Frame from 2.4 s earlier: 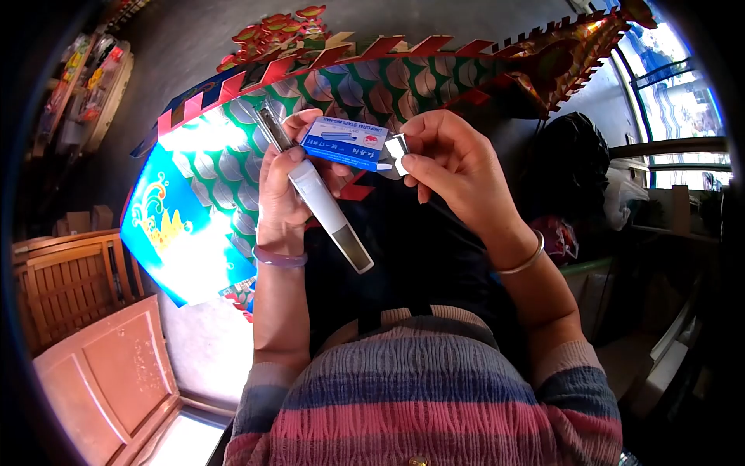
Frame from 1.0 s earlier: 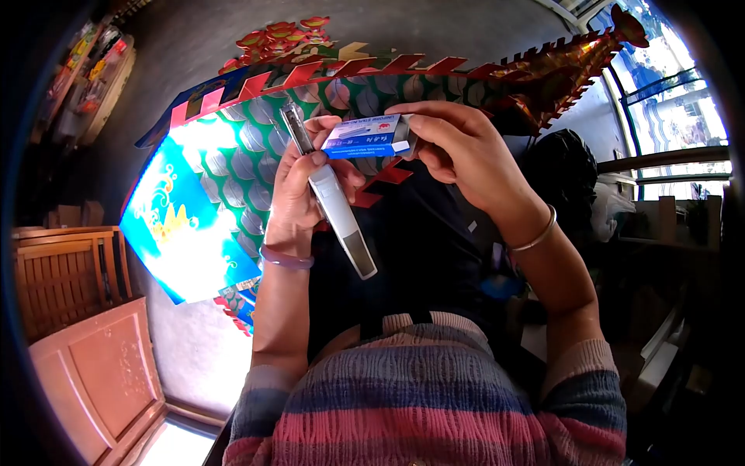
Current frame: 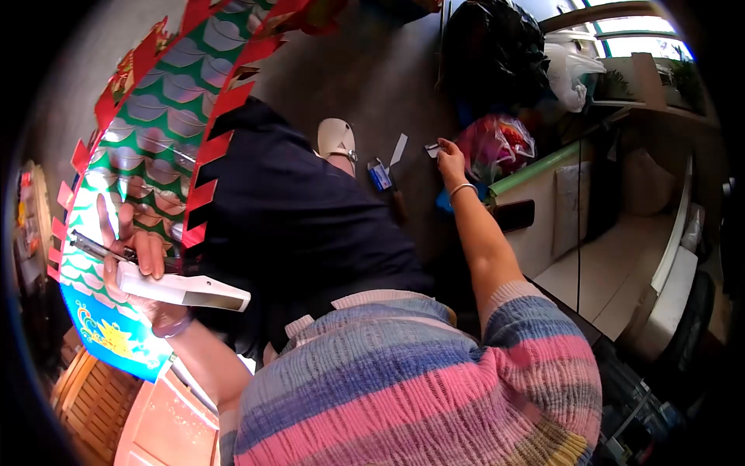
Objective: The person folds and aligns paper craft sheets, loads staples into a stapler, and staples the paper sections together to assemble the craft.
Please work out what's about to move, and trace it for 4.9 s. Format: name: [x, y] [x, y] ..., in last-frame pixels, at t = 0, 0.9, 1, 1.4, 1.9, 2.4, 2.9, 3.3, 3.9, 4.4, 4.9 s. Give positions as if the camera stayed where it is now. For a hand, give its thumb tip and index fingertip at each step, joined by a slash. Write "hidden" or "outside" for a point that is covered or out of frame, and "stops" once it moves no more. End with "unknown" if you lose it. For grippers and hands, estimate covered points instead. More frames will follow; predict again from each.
white plier stapler: [169, 285] [164, 299] [140, 291] [139, 295] [139, 297] [141, 294] [143, 291] [136, 303] [147, 308] [153, 315] [161, 306]
strip of metal staples: [433, 149] [313, 166] [280, 173] [91, 245] [81, 274] [83, 267] [86, 262] hidden hidden hidden hidden
green scale-patterned paper craft with red fringe and blue base: [145, 151] [162, 155] [139, 190] [138, 218] stops
left hand: [105, 258]/[106, 196] [93, 258]/[108, 203] [83, 259]/[99, 205] [78, 274]/[100, 215] [80, 270]/[114, 245] [80, 269]/[112, 240] [80, 267]/[114, 237] [102, 305]/[103, 241] [113, 283]/[103, 234] [116, 292]/[103, 234] [101, 298]/[94, 234]
right hand: [439, 151]/[438, 138] [437, 158]/[434, 149] [429, 132]/[426, 116] [92, 237]/[76, 231] [72, 264]/[68, 263] [77, 260]/[72, 256] [86, 256]/[75, 254] [82, 241]/[65, 242] [93, 267]/[107, 264] [109, 268]/[118, 274] [193, 313]/[158, 270]

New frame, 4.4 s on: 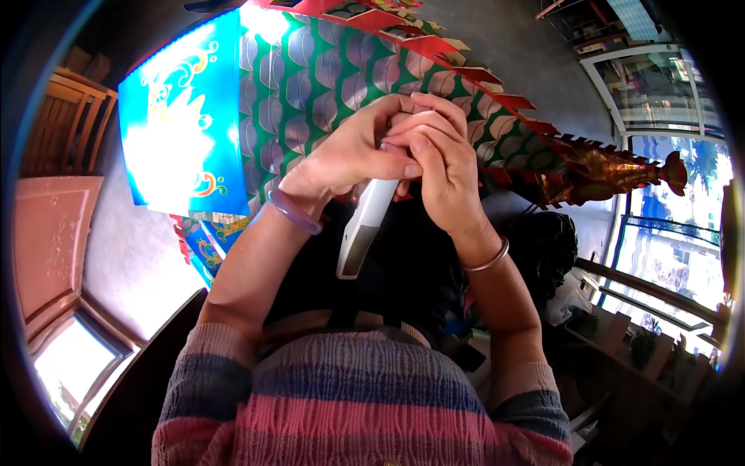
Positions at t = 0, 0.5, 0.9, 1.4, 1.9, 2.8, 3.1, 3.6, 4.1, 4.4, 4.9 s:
white plier stapler: [372, 204] [383, 208] [499, 184] [490, 185] [490, 186] [456, 237] [447, 228] [444, 224] [437, 221] [543, 242] [542, 220]
green scale-patterned paper craft with red fringe and blue base: [309, 93] [309, 93] [309, 93] [325, 121] [325, 116] [330, 123] [329, 124] [328, 126] [331, 119] [343, 105] [320, 120]
left hand: [423, 165]/[430, 118] [419, 148]/[444, 114] [393, 88]/[439, 96] [410, 231]/[415, 231] [391, 189]/[382, 192] [385, 195]/[378, 196] [385, 195]/[378, 197] [385, 196]/[375, 195] [382, 196]/[374, 195] [364, 203]/[353, 202] [335, 216]/[329, 217]
right hand: [413, 138]/[395, 144] [354, 234]/[382, 180] [476, 208]/[469, 164] [465, 203]/[464, 167] [468, 200]/[469, 164] [450, 268]/[448, 250] [437, 257]/[438, 235] [432, 251]/[435, 233] [423, 255]/[432, 244] [526, 267]/[528, 223] [526, 240]/[523, 209]

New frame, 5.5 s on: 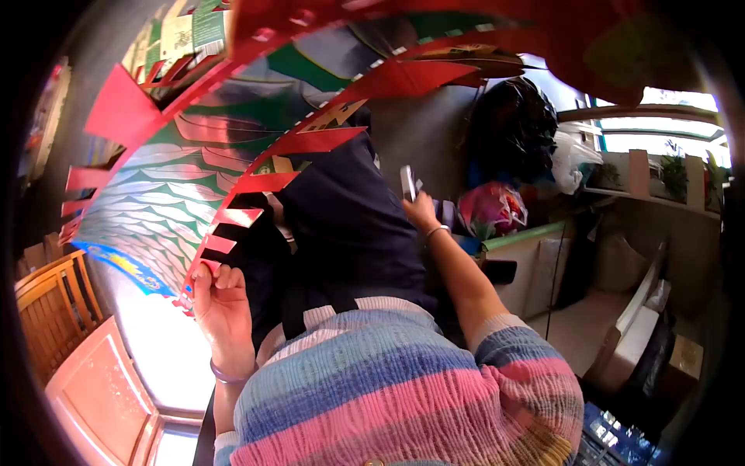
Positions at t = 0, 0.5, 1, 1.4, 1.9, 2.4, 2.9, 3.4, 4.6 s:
green scale-patterned paper craft with red fringe and blue base: [180, 181] [196, 163] [90, 180] [45, 269] [84, 255] [36, 253] [156, 169] [211, 103] [218, 107]
left hand: [200, 268]/[203, 277] [202, 259]/[209, 260] [180, 270]/[188, 271] [166, 398]/[164, 372] unknown
right hand: [404, 200]/[416, 196] [365, 103]/[364, 83] [263, 56]/[258, 48] [225, 62]/[219, 61] [242, 75]/[239, 75] [262, 72]/[247, 70] [293, 73]/[284, 62] [350, 51]/[353, 8] [400, 31]/[373, 25]

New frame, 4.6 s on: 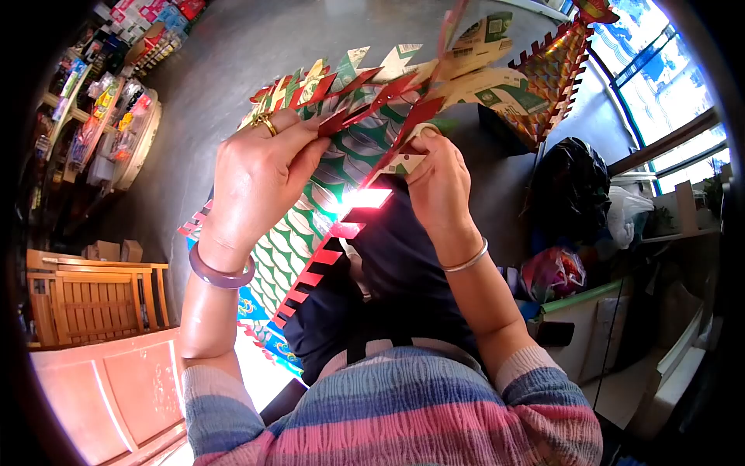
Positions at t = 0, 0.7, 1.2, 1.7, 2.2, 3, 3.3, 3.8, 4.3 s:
green scale-patterned paper craft with red fringe and blue base: [326, 181] [328, 188] [330, 175] [292, 221] [297, 205] [309, 209] [321, 203] [340, 196] [306, 200]
left hand: [316, 142]/[315, 134] [308, 159]/[323, 137] [318, 169]/[335, 137] [361, 220]/[377, 202] [380, 201]/[389, 197] [383, 205]/[384, 203] stops
right hand: [429, 133]/[411, 131] [416, 133]/[409, 141] [415, 127]/[401, 131] [413, 186]/[401, 180] [417, 204]/[407, 207] [428, 227]/[420, 224] [477, 259]/[484, 257] [442, 273]/[464, 265] [475, 272]/[465, 264]

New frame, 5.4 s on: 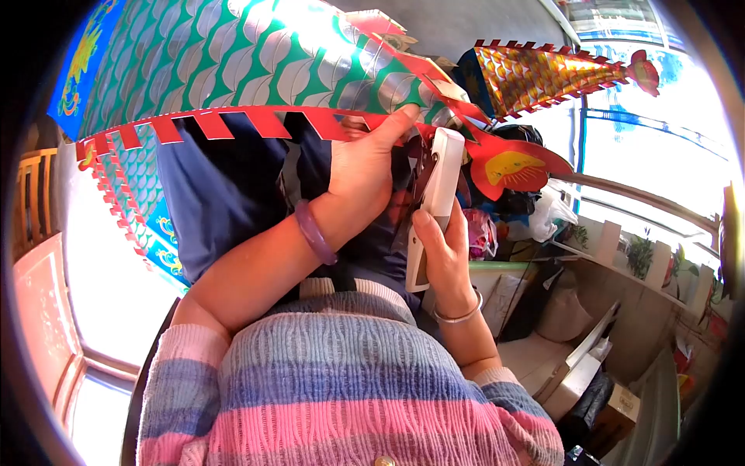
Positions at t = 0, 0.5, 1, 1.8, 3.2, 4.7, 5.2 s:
green scale-patterned paper craft with red fringe and blue base: [239, 64] [236, 64] [257, 54] [277, 51] [101, 181] outside [293, 45]
left hand: [411, 111]/[392, 102] [410, 109]/[397, 100] [408, 111]/[396, 98] [400, 153]/[390, 128] [373, 192]/[378, 170] unknown
right hand: [415, 212]/[419, 183] [404, 200]/[406, 186] [412, 226]/[415, 191] [415, 166]/[417, 167] outside unknown

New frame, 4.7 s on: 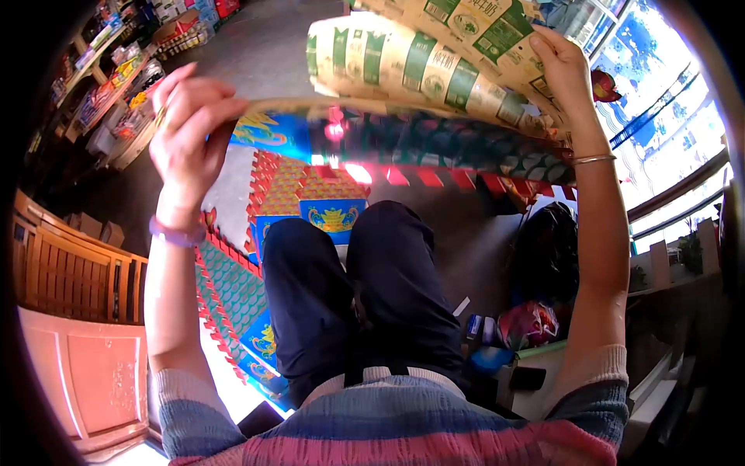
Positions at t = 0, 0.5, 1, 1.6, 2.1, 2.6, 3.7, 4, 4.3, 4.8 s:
green scale-patterned paper craft with red fringe and blue base: [407, 128] [334, 222] [325, 232] [323, 235] [324, 245] [328, 251] stops
left hand: [237, 108]/[244, 98] [275, 301]/[282, 297] [273, 290]/[276, 284] [297, 289]/[289, 282] [306, 301]/[300, 295] [311, 302]/[304, 297] [314, 302]/[306, 297] stops
right hand: [533, 38]/[530, 27] [427, 242]/[411, 235] [419, 246]/[403, 240] [386, 315]/[378, 304] [337, 304]/[334, 302] [341, 302]/[337, 303] [345, 299]/[340, 305] [345, 299]/[341, 304] [346, 299]/[341, 304] [455, 276]/[441, 279]

